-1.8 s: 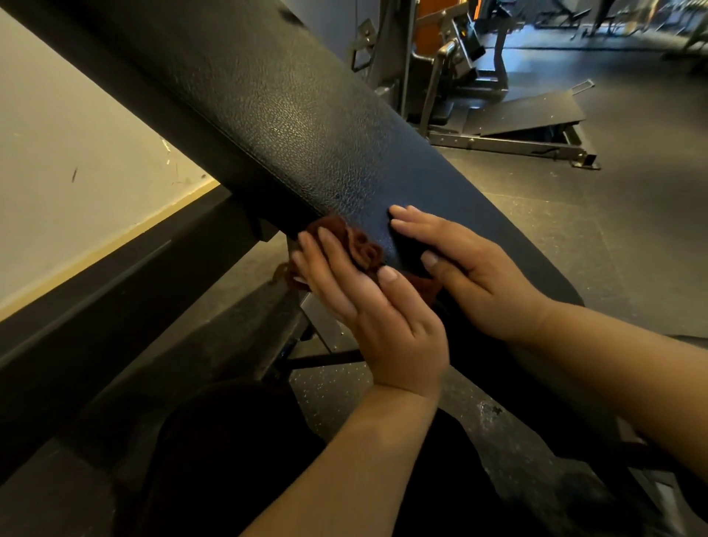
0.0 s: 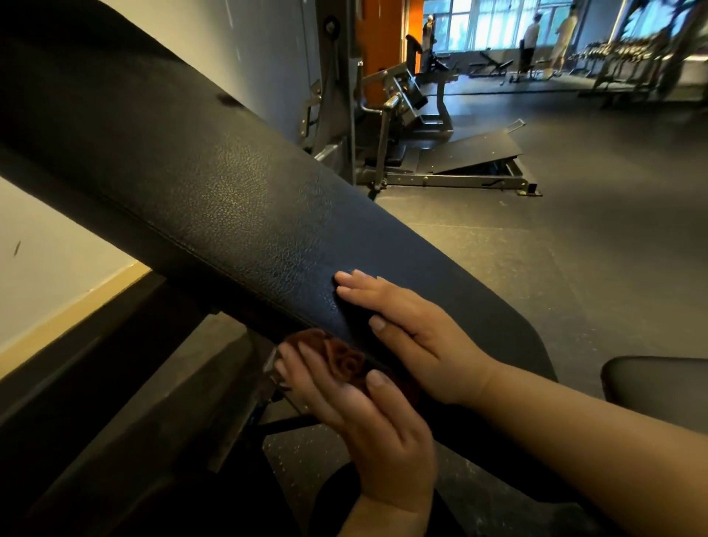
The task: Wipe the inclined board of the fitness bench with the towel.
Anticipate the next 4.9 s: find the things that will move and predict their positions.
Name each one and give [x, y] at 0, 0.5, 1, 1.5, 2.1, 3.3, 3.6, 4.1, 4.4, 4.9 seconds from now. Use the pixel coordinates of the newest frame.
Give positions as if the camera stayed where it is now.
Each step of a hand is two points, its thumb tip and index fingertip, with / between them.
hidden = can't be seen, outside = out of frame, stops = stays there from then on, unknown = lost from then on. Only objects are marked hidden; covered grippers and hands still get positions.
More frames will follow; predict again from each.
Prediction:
dark reddish-brown towel: [335, 358] [322, 352] [310, 347] [268, 327] hidden [208, 295] [137, 244] [65, 207] [26, 169] outside
right hand: [377, 316]/[345, 287] [379, 316]/[348, 287] [379, 313]/[346, 283] [282, 257]/[237, 230] [264, 262]/[212, 230] [267, 262]/[215, 229] [209, 221]/[141, 183] [150, 185]/[95, 144] [159, 196]/[96, 153] [40, 116]/outside

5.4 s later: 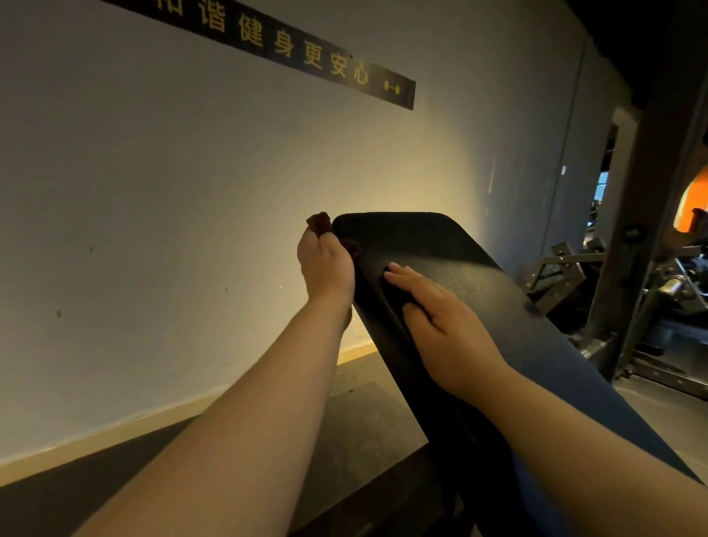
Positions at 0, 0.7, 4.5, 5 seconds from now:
dark reddish-brown towel: [326, 230] [390, 332] hidden hidden
left hand: [325, 235]/[332, 229] [390, 336]/[371, 306] unknown
right hand: [406, 300]/[383, 265] [504, 488]/[473, 416] unknown

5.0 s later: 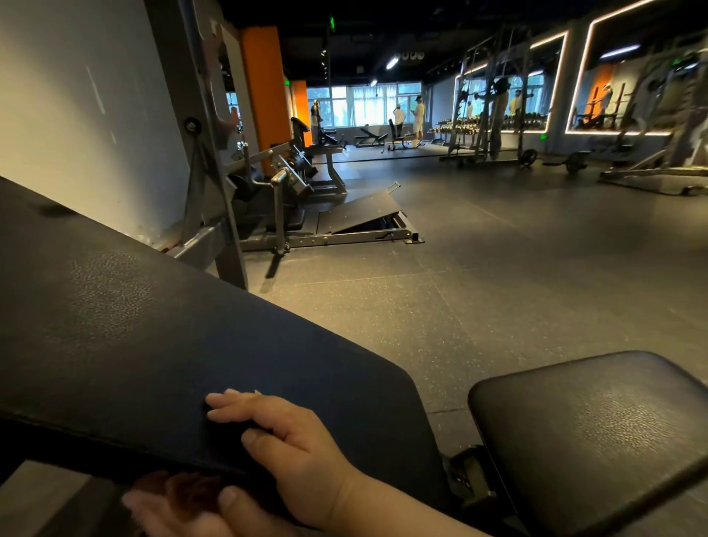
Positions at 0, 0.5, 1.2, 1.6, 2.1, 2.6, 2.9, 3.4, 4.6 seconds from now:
dark reddish-brown towel: hidden hidden [217, 497] [205, 496] [253, 483] [308, 505] [221, 472] outside [125, 480]

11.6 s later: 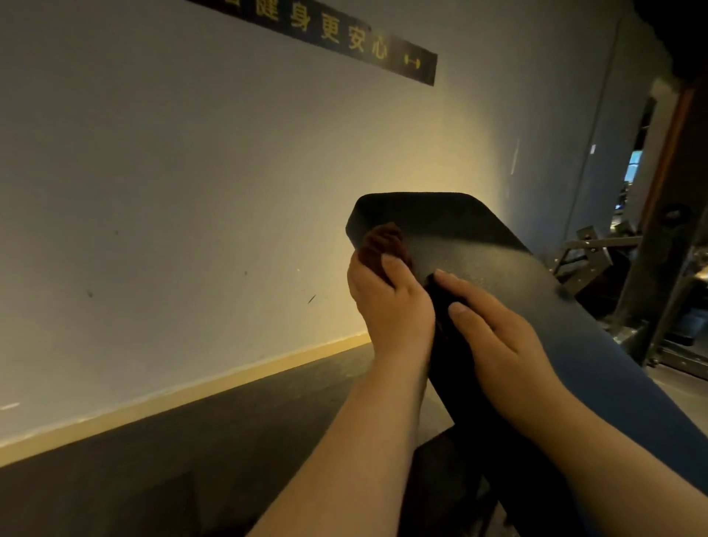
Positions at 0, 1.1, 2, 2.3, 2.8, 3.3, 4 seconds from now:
dark reddish-brown towel: [384, 247] [374, 243] outside outside outside outside outside
left hand: [369, 229]/[358, 220] [383, 250]/[370, 234] outside outside outside unknown
right hand: [457, 305]/[435, 269] [470, 298]/[446, 271] outside outside outside outside unknown

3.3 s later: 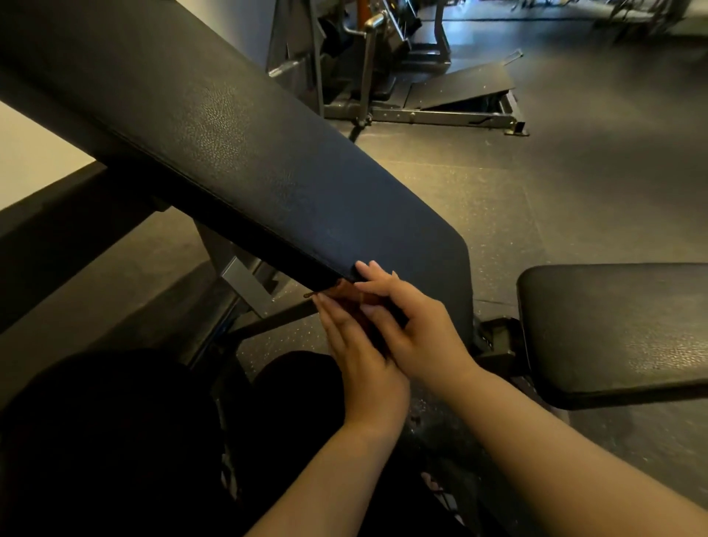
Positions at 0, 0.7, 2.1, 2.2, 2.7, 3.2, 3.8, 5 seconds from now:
dark reddish-brown towel: [348, 299] [400, 308] [279, 167] [228, 141] [113, 49] outside outside outside
left hand: [396, 318]/[325, 286] [370, 320]/[386, 287] [215, 166]/[219, 147] [185, 136]/[193, 121] [69, 6]/outside outside outside outside
right hand: [370, 308]/[358, 284] [422, 282]/[412, 278] [280, 140]/[275, 125] [233, 132]/[225, 109] [118, 66]/[83, 11] outside outside [95, 49]/outside

